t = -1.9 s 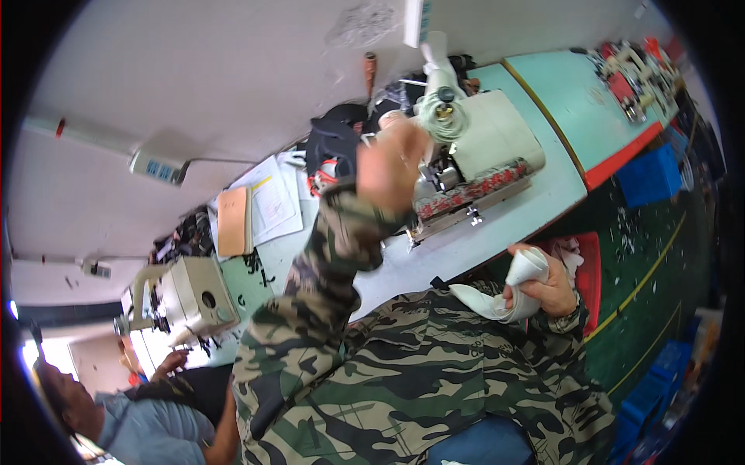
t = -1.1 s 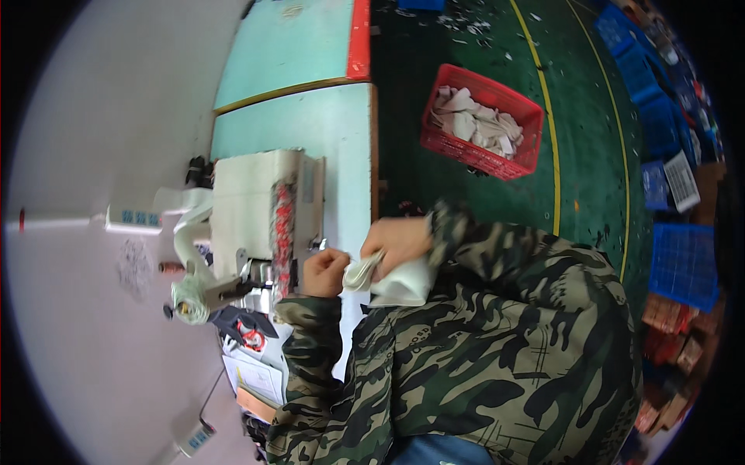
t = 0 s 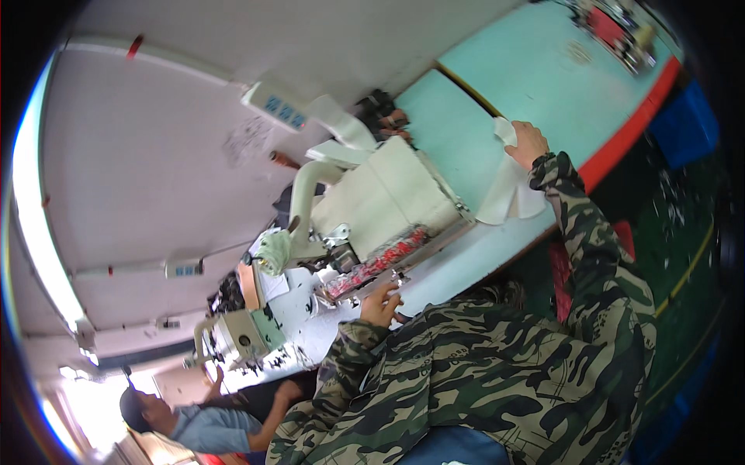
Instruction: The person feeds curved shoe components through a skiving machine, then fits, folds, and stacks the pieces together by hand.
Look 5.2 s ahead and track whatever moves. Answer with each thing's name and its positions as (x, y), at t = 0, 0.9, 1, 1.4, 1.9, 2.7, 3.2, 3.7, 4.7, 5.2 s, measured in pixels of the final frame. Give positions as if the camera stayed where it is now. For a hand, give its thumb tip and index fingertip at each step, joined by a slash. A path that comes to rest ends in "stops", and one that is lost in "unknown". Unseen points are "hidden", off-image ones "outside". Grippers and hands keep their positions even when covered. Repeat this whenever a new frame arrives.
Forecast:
stack of curved white shoe pieces: (340, 130) (361, 22) (367, 44) (369, 312) (326, 324) (322, 293) (345, 278) (346, 289) (340, 297) (342, 294)
curved cream shoe pieces: hidden hidden hidden hidden hidden hidden hidden hidden (334, 296) (338, 277)
left hand: (409, 291)/(408, 283) (393, 304)/(388, 290) (397, 296)/(389, 275) (362, 309)/(352, 305) (323, 254)/(323, 255) (299, 293)/(293, 286) (359, 300)/(350, 296) (344, 294)/(348, 293) (341, 305)/(329, 296) (335, 293)/(340, 292)
right hand: (509, 135)/(516, 111) outside (395, 39)/(390, 25) (363, 325)/(356, 291) (324, 324)/(328, 308) (320, 292)/(327, 281) (362, 292)/(366, 282) (348, 291)/(355, 283) (334, 300)/(329, 290) (339, 302)/(345, 291)

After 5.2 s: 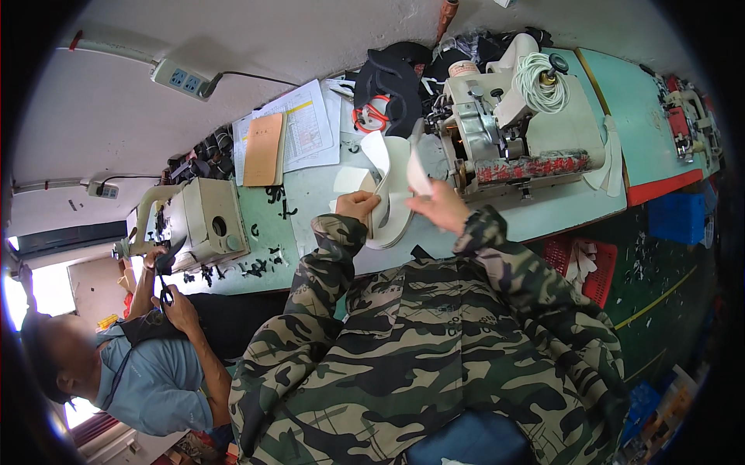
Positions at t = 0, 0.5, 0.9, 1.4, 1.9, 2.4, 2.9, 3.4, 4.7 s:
stack of curved white shoe pieces: (390, 200) (374, 226) (396, 198) (390, 205) (392, 199) (395, 204) (393, 201) (376, 194) (381, 187)
curved cream shoe pieces: (418, 172) (413, 181) (441, 174) (416, 164) (405, 178) (430, 207) (427, 177) (400, 168) (441, 183)
left hand: (378, 198)/(379, 199) (298, 166)/(311, 163) (377, 208)/(368, 199) (382, 200)/(377, 206) (383, 201)/(382, 201) (316, 172)/(312, 157) (379, 206)/(374, 210) (382, 205)/(380, 204) (396, 226)/(386, 194)
right hand: (409, 203)/(412, 193) (423, 205)/(416, 203) (437, 181)/(423, 179) (397, 209)/(402, 198) (393, 215)/(386, 205) (427, 208)/(419, 205) (419, 210)/(418, 204) (386, 218)/(401, 203) (432, 189)/(427, 180)

